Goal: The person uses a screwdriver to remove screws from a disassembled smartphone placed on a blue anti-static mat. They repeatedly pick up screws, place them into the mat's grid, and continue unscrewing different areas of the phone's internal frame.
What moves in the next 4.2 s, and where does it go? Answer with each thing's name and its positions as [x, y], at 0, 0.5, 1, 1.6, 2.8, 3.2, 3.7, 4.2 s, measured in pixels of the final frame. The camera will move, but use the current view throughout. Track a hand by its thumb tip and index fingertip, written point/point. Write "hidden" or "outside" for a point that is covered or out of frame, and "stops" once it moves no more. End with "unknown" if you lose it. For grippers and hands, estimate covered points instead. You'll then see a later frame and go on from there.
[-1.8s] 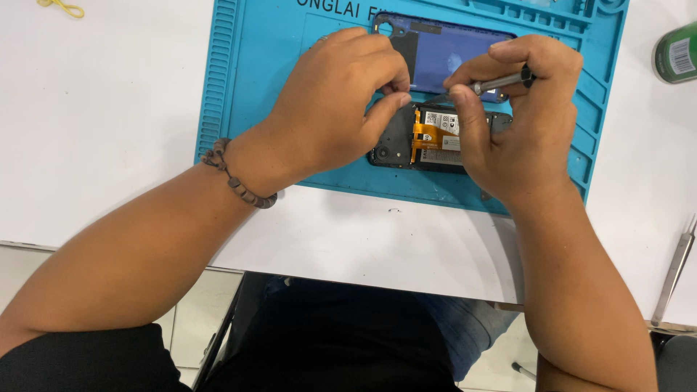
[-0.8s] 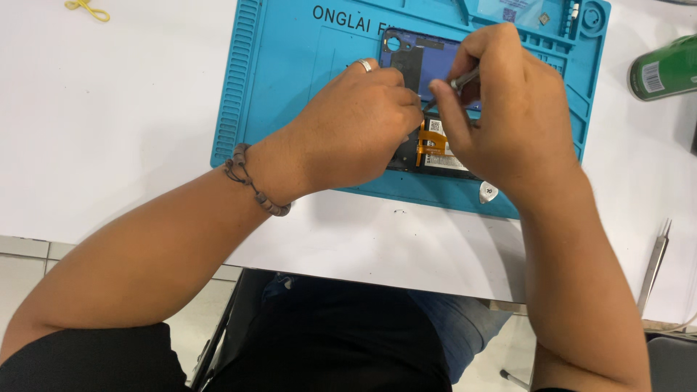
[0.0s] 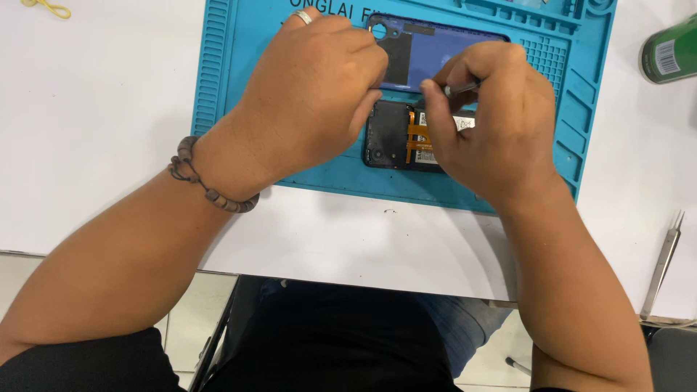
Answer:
silver precision screwdriver: [453, 89] [450, 87] [455, 81] [451, 84] [542, 51] [538, 55] [512, 67] [434, 80]
left hand: [374, 92]/[360, 90] [385, 85]/[375, 79] [387, 75]/[372, 77] [384, 77]/[376, 82] [412, 78]/[410, 67] [409, 71]/[411, 62] [403, 82]/[404, 71] [369, 107]/[352, 74]
right hand: [432, 80]/[463, 79] [405, 81]/[461, 73] [402, 89]/[471, 60] [422, 90]/[459, 63] [517, 38]/[620, 28] [509, 45]/[617, 31] [472, 57]/[569, 48] [411, 82]/[454, 35]

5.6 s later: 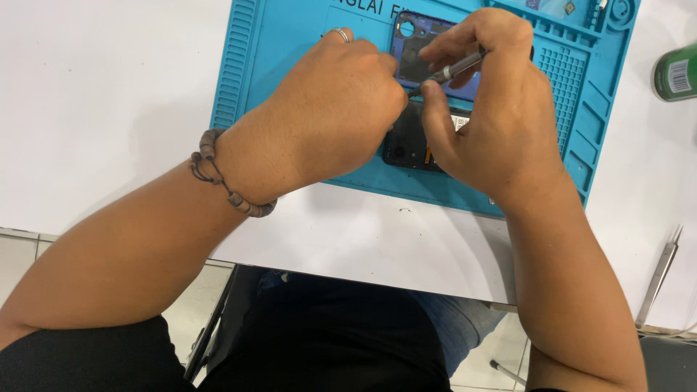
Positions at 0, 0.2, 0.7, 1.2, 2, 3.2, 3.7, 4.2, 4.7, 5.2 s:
silver precision screwdriver: [449, 72] [450, 73] [449, 71] [448, 79] [455, 77] hidden [653, 21] [582, 42] [596, 39] [565, 60]
opened black smartphone with exposed battery: [448, 139] [447, 140] [446, 139] [443, 140] [450, 141] [474, 131] [457, 119] [411, 160] [416, 158] [422, 160]
left hand: [356, 111]/[358, 132] [352, 105]/[360, 126] [355, 110]/[358, 130] [357, 106]/[361, 128] [387, 110]/[371, 119] [463, 134]/[479, 75] [462, 128]/[515, 31] [444, 203]/[489, 147] [446, 203]/[481, 150] [459, 121]/[465, 95]
right hand: [435, 84]/[458, 40] [402, 71]/[469, 44] [435, 81]/[461, 42] [414, 64]/[466, 59] [418, 83]/[468, 56] outside outside/[661, 41] [550, 48]/[589, 20] [577, 24]/[604, 34] [542, 47]/outside

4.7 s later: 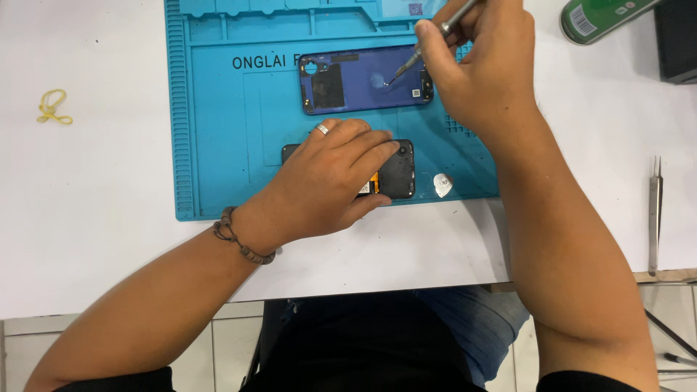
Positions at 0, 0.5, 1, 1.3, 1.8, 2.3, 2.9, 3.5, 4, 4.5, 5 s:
silver precision screwdriver: [444, 28] [417, 56] [419, 50] [420, 56] [412, 61] [394, 79] [414, 56] [429, 46] [459, 81] [447, 100] [446, 102]
left hand: [388, 203]/[395, 148] [354, 131]/[350, 110] [334, 107]/[334, 118] [318, 95]/[323, 109] [318, 95]/[322, 110] [315, 89]/[323, 103] [319, 95]/[330, 98] [315, 90]/[326, 97] [345, 117]/[348, 127] [354, 122]/[347, 127] [353, 124]/[350, 128]
right hand: [425, 23]/[446, 24] [398, 52]/outside [399, 42]/[437, 2] [403, 42]/[462, 11] [393, 49]/[453, 30] [368, 83]/[432, 64] [395, 48]/[458, 26] [414, 36]/outside [443, 75]/[481, 45] [436, 98]/[460, 74] [435, 101]/[458, 75]

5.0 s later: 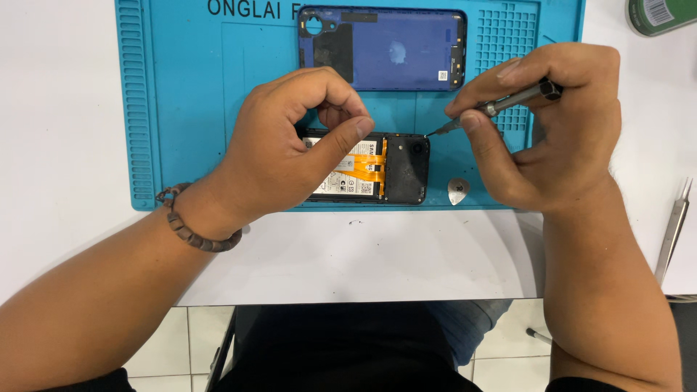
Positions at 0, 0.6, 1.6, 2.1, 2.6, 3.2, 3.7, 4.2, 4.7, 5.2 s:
silver precision screwdriver: [491, 108] [489, 113] [462, 134] [469, 127] [472, 124] [472, 123] [470, 123] [469, 121] [464, 125] [523, 134]
opened black smartphone with exposed battery: [357, 167] [357, 167] [356, 169] [353, 169] [352, 171] [353, 174] [354, 177] [354, 173] [354, 175] [353, 181]
left hand: [367, 121]/[361, 126] [372, 125]/[364, 128] [390, 170]/[378, 172] [387, 174]/[376, 176] [390, 170]/[374, 172] [380, 152]/[375, 152] [377, 155]/[362, 157] [382, 147]/[379, 147] [383, 144]/[374, 147] [373, 150]/[377, 148]
right hand: [474, 101]/[519, 78] [471, 106]/[508, 85] [458, 126]/[481, 119] [441, 123]/[485, 110] [427, 119]/[491, 113] [443, 132]/[486, 104] [452, 128]/[480, 108] [439, 124]/[484, 107] [436, 131]/[470, 113] [488, 131]/[613, 121]

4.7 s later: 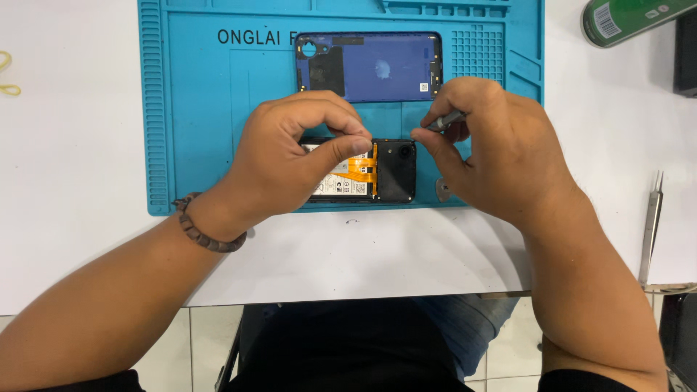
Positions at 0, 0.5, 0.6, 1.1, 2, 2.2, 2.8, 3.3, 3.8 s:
silver precision screwdriver: [442, 123] [482, 118] [479, 119] [469, 129] [461, 133] [458, 134] [441, 153] [449, 146] [456, 154]
left hand: [371, 140]/[363, 143] [361, 143]/[365, 142] [361, 144]/[365, 144] [366, 141]/[366, 144] [375, 205]/[390, 136] [376, 206]/[389, 137] [378, 210]/[391, 137] [379, 209]/[391, 136] [374, 211]/[381, 143]
right hand: [419, 130]/[445, 112] [455, 118]/[547, 99] [451, 118]/[546, 101] [433, 144]/[527, 122] [444, 138]/[473, 119] [441, 140]/[466, 121] [443, 148]/[459, 144] [419, 147]/[466, 140] [426, 157]/[472, 149]

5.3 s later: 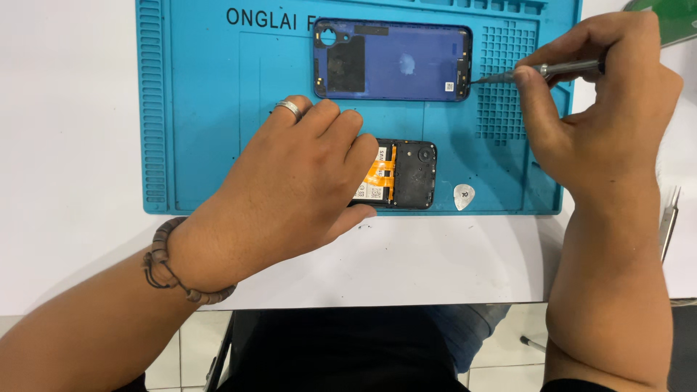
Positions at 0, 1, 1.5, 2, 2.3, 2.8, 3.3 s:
silver precision screwdriver: [541, 71] [506, 117] [539, 102] [506, 107] [494, 121] [538, 90] [636, 63]
left hand: [372, 211]/[344, 160] [376, 173]/[348, 137] [372, 169]/[344, 137] [366, 165]/[358, 106] [372, 176]/[363, 101] [372, 177]/[364, 102] [321, 91]/[318, 9]
right hand: [525, 64]/[574, 44] [501, 101]/[476, 83] [505, 92]/[502, 73] [482, 96]/[469, 86] [475, 107]/[456, 88] [499, 80]/[511, 79] [605, 59]/[635, 46]

